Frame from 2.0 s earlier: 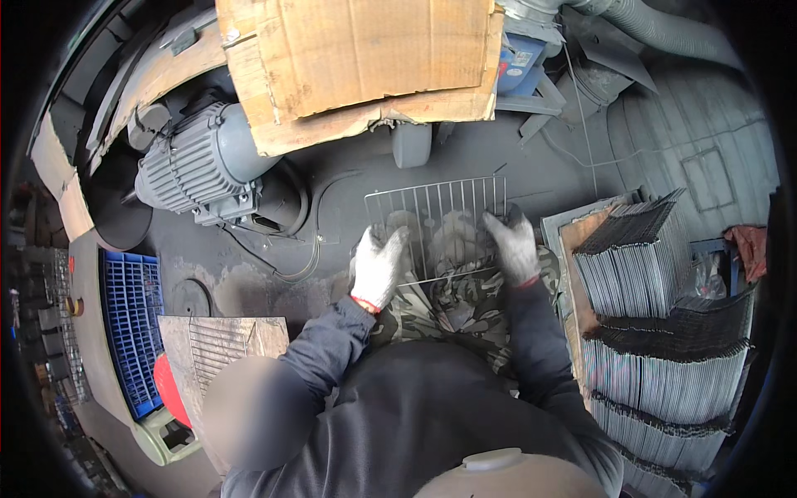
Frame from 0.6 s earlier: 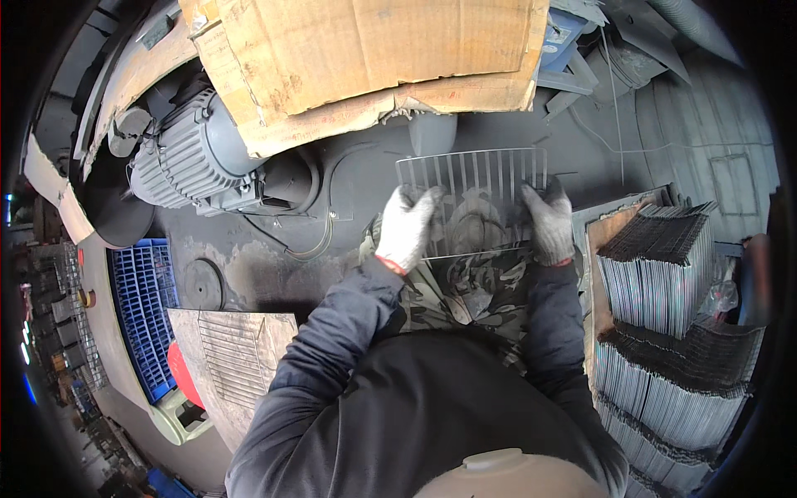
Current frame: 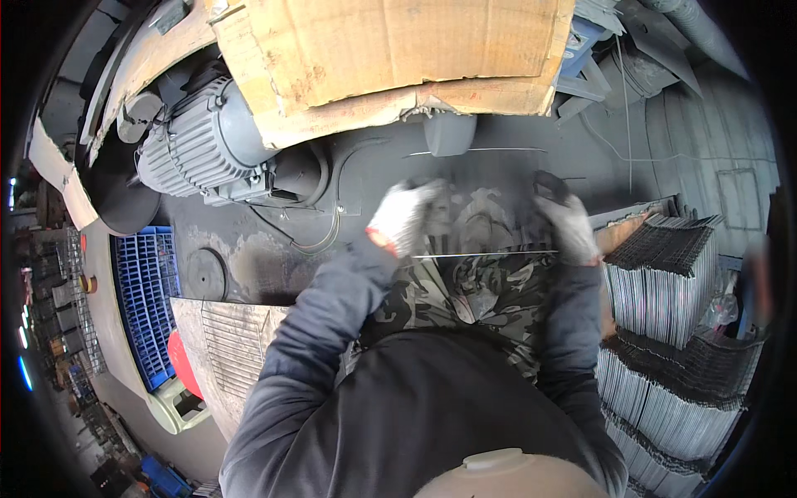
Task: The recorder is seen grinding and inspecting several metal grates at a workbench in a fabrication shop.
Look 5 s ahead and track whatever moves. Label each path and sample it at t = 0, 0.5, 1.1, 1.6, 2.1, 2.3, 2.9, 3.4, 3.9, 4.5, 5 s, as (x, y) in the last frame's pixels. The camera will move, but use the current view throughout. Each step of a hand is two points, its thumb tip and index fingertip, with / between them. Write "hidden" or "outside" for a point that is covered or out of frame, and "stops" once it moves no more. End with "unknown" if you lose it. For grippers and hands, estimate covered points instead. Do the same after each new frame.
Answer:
metal wire grate: (483, 202) (507, 202) (331, 259) (387, 262) (746, 297) (717, 286) (707, 273) (710, 274) (712, 278) hidden hidden
metal wire grate: (234, 346) (234, 346) (234, 346) (234, 346) (234, 346) (234, 346) (226, 326) (333, 269) (368, 262) (426, 247) (481, 204)
left hand: (440, 185)/(444, 187) (465, 178)/(465, 182) (293, 280)/(286, 265) (316, 284)/(301, 266) (218, 347)/(203, 348) (213, 355)/(195, 356) (179, 326)/(175, 321) (252, 254)/(248, 257) (285, 240)/(279, 241) (385, 215)/(366, 198) (432, 184)/(428, 184)
right hand: (536, 199)/(530, 182) (558, 198)/(552, 178) (392, 239)/(384, 217) (456, 256)/(459, 235) (729, 333)/(740, 325) (710, 305)/(722, 282) (684, 276)/(699, 275) (684, 293)/(699, 284) (683, 280)/(697, 279) (475, 219)/(478, 210) (526, 191)/(525, 188)

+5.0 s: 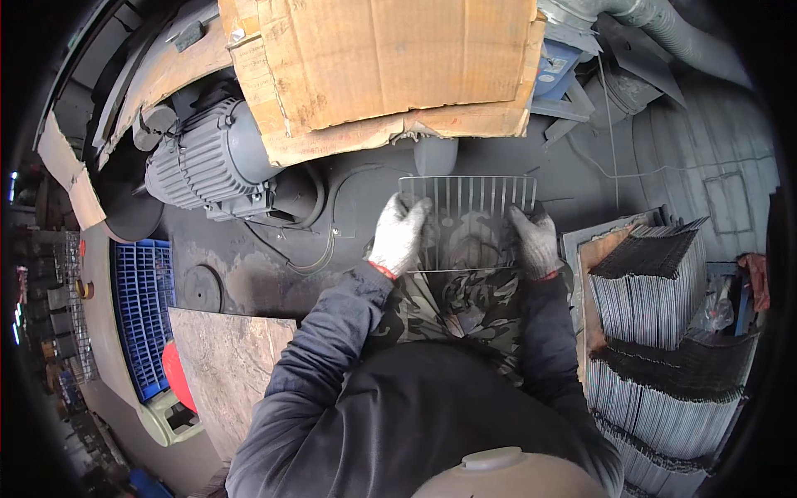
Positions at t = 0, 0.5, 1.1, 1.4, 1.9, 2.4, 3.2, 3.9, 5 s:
metal wire grate: (467, 223) (468, 224) (450, 225) (421, 228) (401, 229) (396, 228) (401, 252) (448, 211) (431, 185)
left hand: (421, 205)/(417, 205) (415, 205)/(408, 207) (408, 206)/(404, 208) (384, 208)/(382, 213) (356, 211)/(364, 206) (341, 215)/(350, 215) (348, 269)/(342, 256) (416, 207)/(411, 202) (373, 175)/(381, 178)
right hand: (509, 208)/(508, 206) (503, 207)/(502, 198) (493, 203)/(491, 203) (474, 207)/(469, 213) (448, 209)/(447, 213) (440, 209)/(440, 214) (455, 257)/(455, 238) (487, 199)/(486, 199) (489, 173)/(479, 173)

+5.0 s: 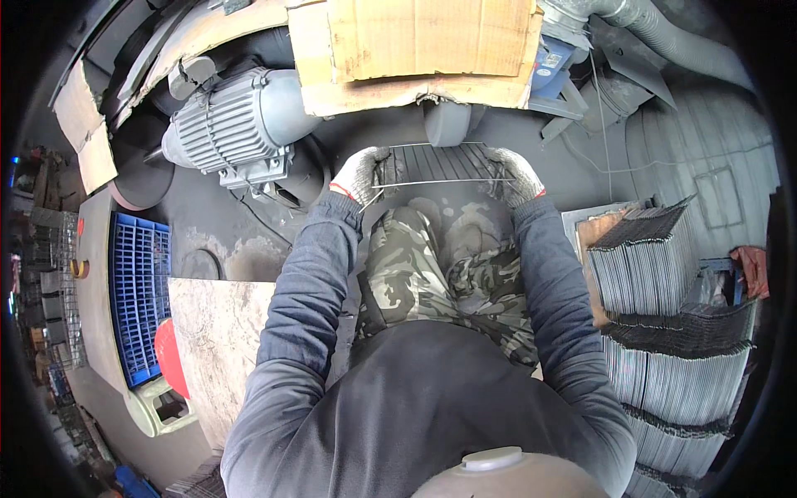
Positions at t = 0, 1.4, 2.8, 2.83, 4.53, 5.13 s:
metal wire grate: (438, 164) (694, 243) hidden hidden hidden hidden
stack of metal wire grates: hidden hidden outside outside outside (216, 473)
stack of metal wire grates: hidden hidden (247, 494) (247, 494) (238, 463) (253, 449)
left hand: (386, 149)/(394, 152) (346, 239)/(350, 235) (254, 372)/(252, 369) (250, 388)/(247, 387) (303, 464)/(293, 461) (288, 486)/(287, 497)
right hand: (493, 150)/(484, 150) (690, 276)/(695, 249) (400, 269)/(389, 257) (396, 271)/(385, 260) (346, 308)/(334, 302) (361, 291)/(350, 284)

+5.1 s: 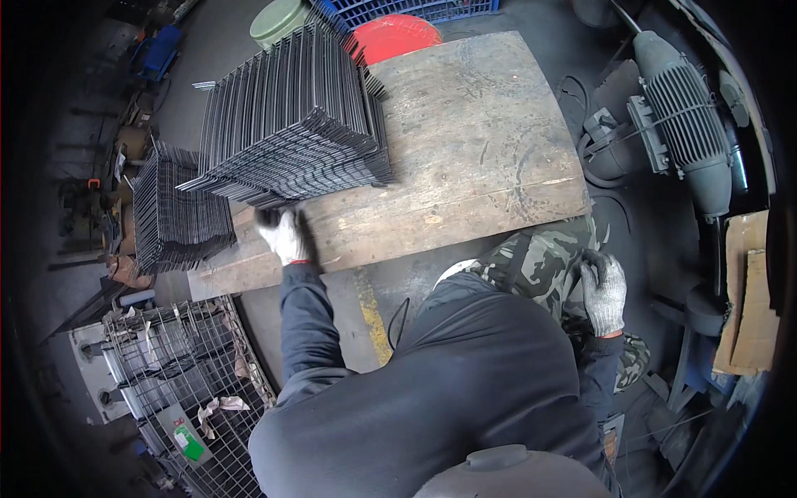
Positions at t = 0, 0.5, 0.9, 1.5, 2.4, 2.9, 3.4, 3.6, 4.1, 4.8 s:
stack of metal wire grates: (284, 118) (287, 117) (294, 119) (321, 118) (331, 122) (351, 125) (370, 141) (362, 147) (380, 133) (558, 85)
stack of metal wire grates: (330, 159) (332, 159) (347, 160) (385, 150) (395, 153) (410, 160) (371, 186) (373, 181) (381, 192) (381, 192)
left hand: (281, 211)/(259, 211) (301, 204)/(283, 194) (316, 211)/(299, 206) (397, 228)/(388, 224) (333, 219)/(330, 204) (350, 233)/(341, 217) (336, 237)/(352, 223) (265, 202)/(301, 184) (250, 181)/(282, 156) (264, 81)/(311, 67)
right hand: (586, 266)/(590, 254) (584, 267)/(588, 255) (586, 263)/(591, 251) (556, 253)/(561, 240) (420, 247)/(433, 196) (450, 226)/(451, 197) (498, 205)/(492, 181) (492, 113)/(475, 121) (445, 127)/(415, 130) (572, 74)/(515, 63)

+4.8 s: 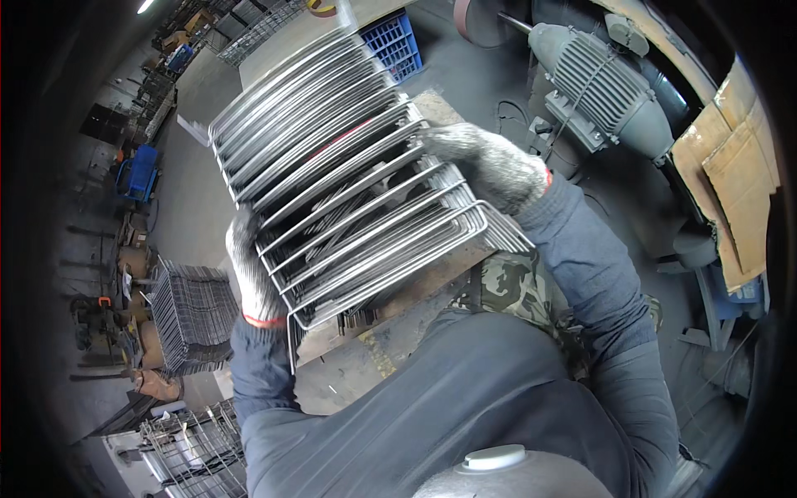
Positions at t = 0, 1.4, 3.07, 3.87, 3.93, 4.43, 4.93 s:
stack of metal wire grates: (346, 181) (459, 144) (454, 166) (451, 170) (457, 168) (434, 170) (445, 171)
stack of metal wire grates: (355, 280) (355, 280) (368, 249) (347, 272) (344, 274) (352, 277) (352, 277)
left hand: (236, 208)/(267, 187) (413, 183)/(424, 177) (386, 215)/(397, 204) (396, 265)/(390, 246) (395, 271)/(392, 243) (401, 170)/(421, 182) (415, 169)/(428, 173)
right hand: (427, 130)/(390, 141) (491, 123)/(489, 95) (497, 125)/(478, 115) (485, 139)/(474, 133) (492, 139)/(478, 132) (481, 144)/(476, 138) (493, 140)/(477, 145)

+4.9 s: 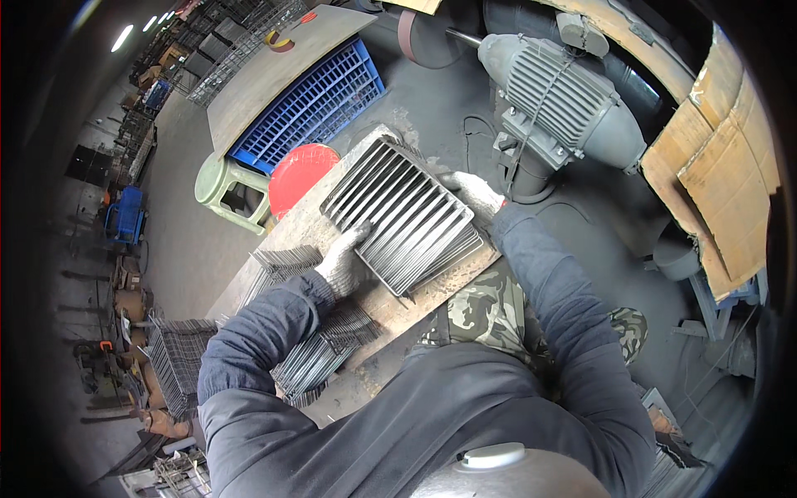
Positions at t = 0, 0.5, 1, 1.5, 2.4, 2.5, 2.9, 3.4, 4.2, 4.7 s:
stack of metal wire grates: (401, 214) (386, 191) (380, 223) (374, 231) (379, 220) stops
stack of metal wire grates: (314, 339) (314, 339) (314, 339) (314, 339) (291, 331) (286, 330) (284, 341) (290, 331) (269, 346) (265, 321)
left hand: (367, 220)/(383, 220) (329, 161)/(350, 163) (355, 168)/(361, 170) (360, 181)/(363, 173) (288, 331)/(250, 311) (283, 335)/(249, 314) (249, 362)/(263, 351) (259, 351)/(275, 338) (294, 348)/(306, 337) (331, 330)/(330, 319)
right hand: (447, 176)/(433, 181) (427, 196)/(412, 208) (395, 255)/(382, 255) (393, 263)/(386, 261) (370, 332)/(379, 327) (364, 321)/(374, 329) (317, 356)/(321, 351) (325, 314)/(330, 313) (285, 343)/(284, 308) (237, 375)/(231, 341)

